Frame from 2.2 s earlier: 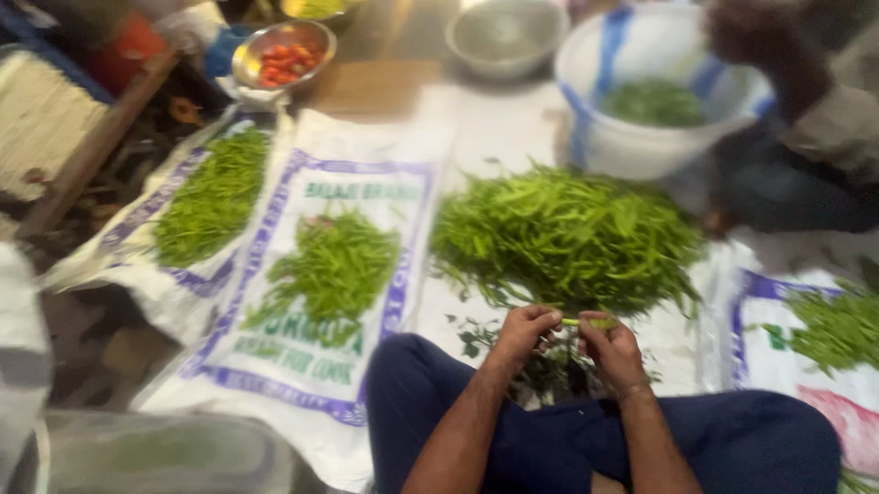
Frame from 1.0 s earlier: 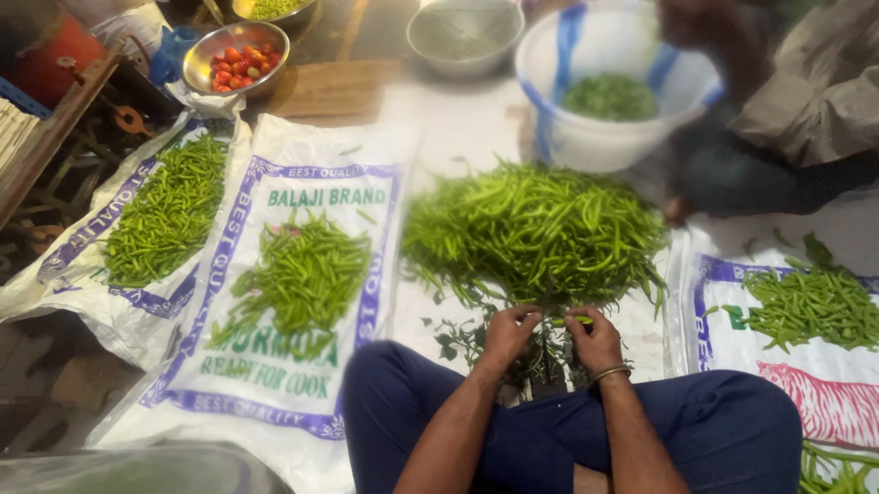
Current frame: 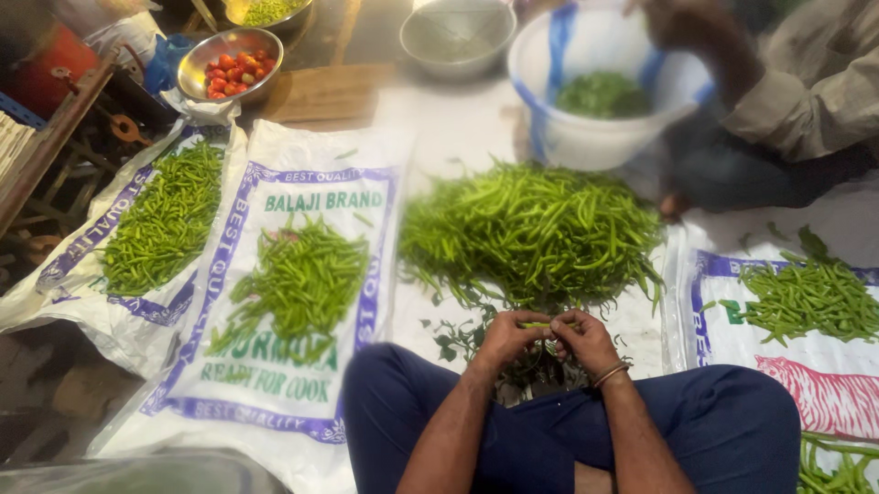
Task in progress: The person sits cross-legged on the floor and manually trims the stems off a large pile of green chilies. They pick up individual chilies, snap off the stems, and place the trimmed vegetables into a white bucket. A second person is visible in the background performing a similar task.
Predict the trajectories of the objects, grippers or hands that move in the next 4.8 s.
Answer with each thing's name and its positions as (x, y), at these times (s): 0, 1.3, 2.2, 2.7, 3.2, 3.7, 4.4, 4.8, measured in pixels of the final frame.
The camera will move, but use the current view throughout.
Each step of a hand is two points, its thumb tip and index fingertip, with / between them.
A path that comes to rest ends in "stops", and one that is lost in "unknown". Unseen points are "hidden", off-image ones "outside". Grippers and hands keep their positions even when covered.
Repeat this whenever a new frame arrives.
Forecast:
green chili: hidden (459, 292) (541, 326) (583, 332) (684, 330) hidden hidden hidden
left hand: (547, 331)/(546, 320) (454, 285)/(454, 287) (527, 324)/(526, 318) (535, 327)/(533, 324) (497, 308)/(498, 298) (519, 323)/(519, 320) (516, 324)/(516, 325) (537, 324)/(540, 318)
right hand: (555, 324)/(555, 325) (576, 322)/(574, 323) (555, 333)/(555, 329) (562, 336)/(570, 315) (697, 322)/(656, 278) (618, 301)/(598, 296) (572, 335)/(570, 330) (565, 321)/(558, 320)

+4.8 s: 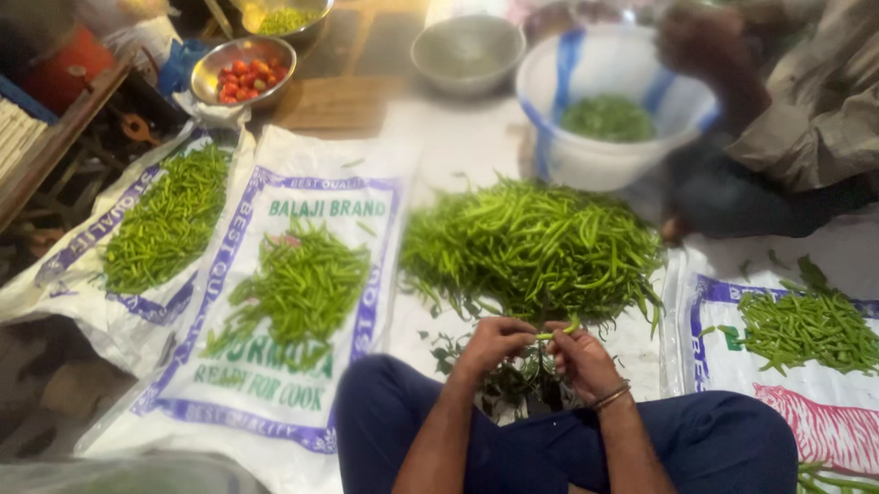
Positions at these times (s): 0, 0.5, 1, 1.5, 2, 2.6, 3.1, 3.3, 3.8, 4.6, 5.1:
green chili: hidden hidden (540, 343) (521, 339) hidden hidden hidden hidden hidden hidden hidden
green chili: hidden hidden hidden hidden hidden (538, 333) (570, 344) hidden hidden hidden hidden
left hand: (529, 338)/(532, 332) (524, 337)/(523, 337) (533, 346)/(534, 338) (526, 345)/(523, 343) (485, 318)/(490, 311) (521, 328)/(526, 324) (525, 338)/(523, 336) (513, 373)/(506, 366) (528, 346)/(531, 342) (443, 299)/(438, 313) (450, 298)/(444, 298)
right hand: (557, 336)/(550, 334) (556, 341)/(553, 338) (551, 348)/(548, 337) (543, 345)/(543, 343) (601, 323)/(594, 318) (554, 335)/(548, 334) (559, 345)/(558, 345) (558, 350)/(558, 351) (547, 343)/(542, 341) (607, 325)/(580, 328) (539, 353)/(536, 357)

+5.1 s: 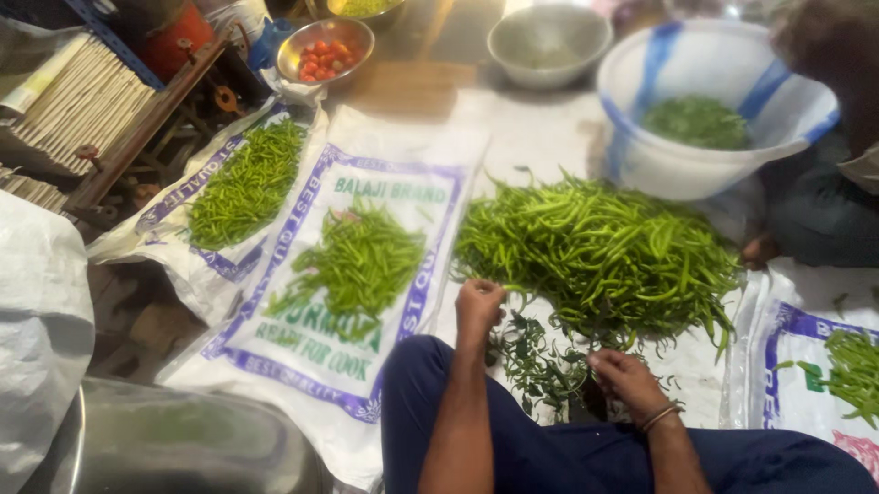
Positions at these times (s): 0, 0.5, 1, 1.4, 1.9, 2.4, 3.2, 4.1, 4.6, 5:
green chili: (512, 288) (590, 342) (587, 356) hidden hidden hidden hidden hidden hidden hidden
left hand: (507, 291)/(500, 290) (579, 340)/(575, 350) (577, 342)/(580, 350) (572, 345)/(575, 346) (594, 378)/(595, 359) (580, 354)/(578, 345) (484, 304)/(479, 313) (579, 345)/(578, 347) (565, 342)/(569, 337) (470, 282)/(472, 293)
right hand: (591, 360)/(587, 363) (600, 356)/(596, 355) (595, 360)/(590, 362) (603, 364)/(605, 364) (603, 366)/(599, 363) (602, 354)/(603, 349) (647, 355)/(644, 349) (613, 352)/(610, 357) (694, 353)/(680, 341) (657, 349)/(648, 329)

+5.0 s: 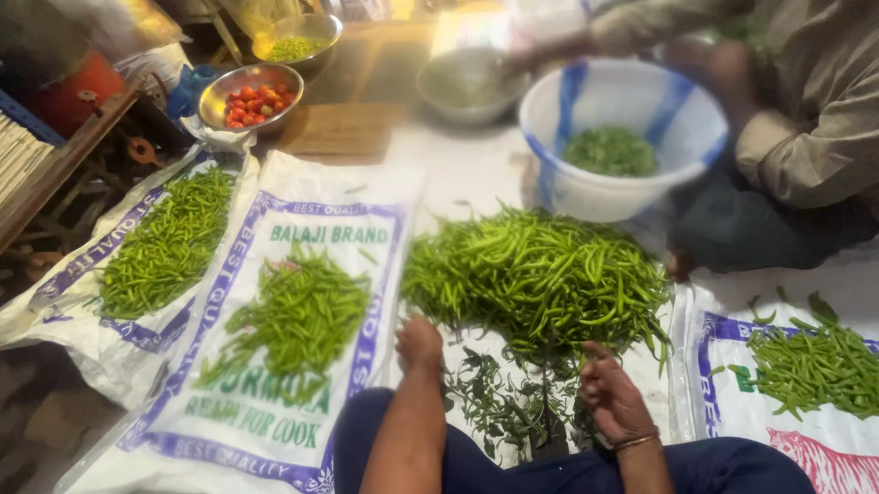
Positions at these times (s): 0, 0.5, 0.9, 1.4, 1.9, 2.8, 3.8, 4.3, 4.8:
green chili: hidden (551, 390) (573, 372) (773, 422) hidden hidden hidden hidden hidden
green chili: hidden hidden hidden hidden hidden (582, 379) (560, 370) hidden hidden
left hand: (418, 316)/(422, 327) (547, 395)/(540, 389) (540, 366)/(539, 362) (480, 352)/(480, 349) (472, 339)/(469, 342) (528, 376)/(531, 370) (538, 384)/(537, 373) (450, 328)/(446, 334) (488, 331)/(485, 335)
right hand: (599, 365)/(589, 346) (541, 383)/(538, 368) (556, 368)/(551, 367) (667, 386)/(661, 346) (564, 380)/(559, 371) (557, 375)/(556, 375) (552, 376)/(550, 378) (643, 362)/(630, 360) (596, 370)/(591, 367)

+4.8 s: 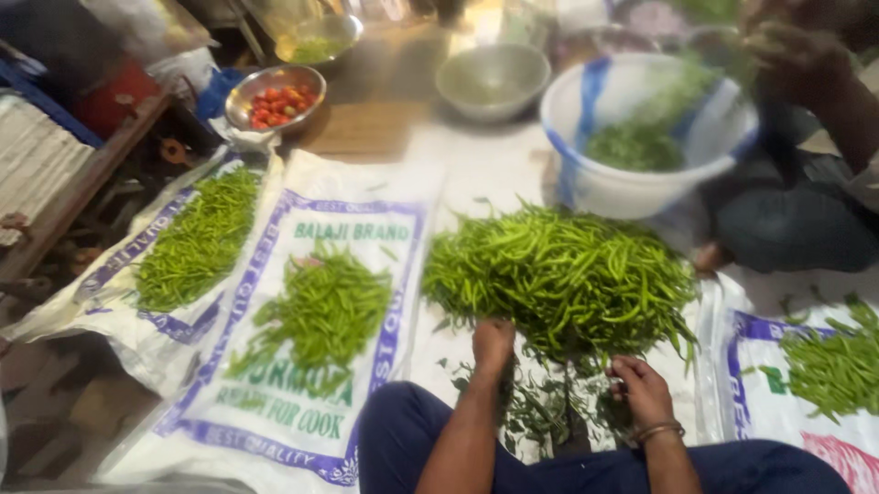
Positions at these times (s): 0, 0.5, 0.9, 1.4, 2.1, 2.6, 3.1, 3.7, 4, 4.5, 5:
green chili: hidden hidden (550, 385) (591, 373) hidden hidden hidden hidden hidden hidden hidden
green chili: hidden hidden hidden hidden hidden hidden hidden (503, 335) (563, 357) hidden hidden
left hand: (508, 322)/(505, 326) (506, 328)/(500, 330) (542, 394)/(538, 384) (552, 370)/(551, 365) (555, 373)/(555, 367) (551, 377)/(550, 367) (477, 321)/(471, 322) (493, 330)/(487, 329) (555, 348)/(555, 347) (551, 358)/(552, 356) (497, 342)/(486, 344)
right hand: (618, 363)/(613, 360) (599, 365)/(596, 362) (561, 383)/(556, 380) (587, 367)/(587, 367) (577, 371)/(587, 359) (575, 373)/(573, 369) (654, 360)/(650, 359) (586, 375)/(583, 372) (565, 377)/(561, 366) (580, 382)/(578, 375) (595, 368)/(584, 351)

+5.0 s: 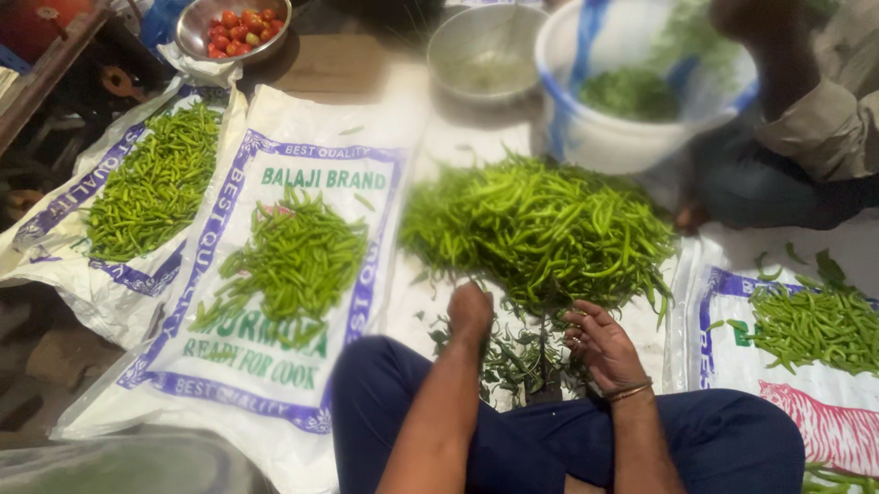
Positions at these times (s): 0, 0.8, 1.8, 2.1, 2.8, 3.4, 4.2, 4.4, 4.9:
green chili: hidden (549, 323) (609, 322) (587, 331) hidden hidden hidden hidden hidden
green chili: hidden hidden hidden hidden hidden (606, 282) (584, 324) (573, 324) (587, 326)
left hand: (490, 295)/(478, 297) (541, 314)/(542, 321) (552, 319)/(553, 318) (551, 322)/(553, 326) (524, 320)/(524, 322) (513, 326)/(508, 319) (549, 313)/(548, 315) (545, 310)/(549, 317) (558, 316)/(564, 319)
right hand: (588, 319)/(578, 303) (556, 326)/(553, 317) (594, 320)/(592, 317) (571, 327)/(567, 323) (563, 330)/(564, 330) (604, 284)/(605, 275) (586, 329)/(579, 322) (580, 332)/(573, 323) (586, 328)/(582, 320)

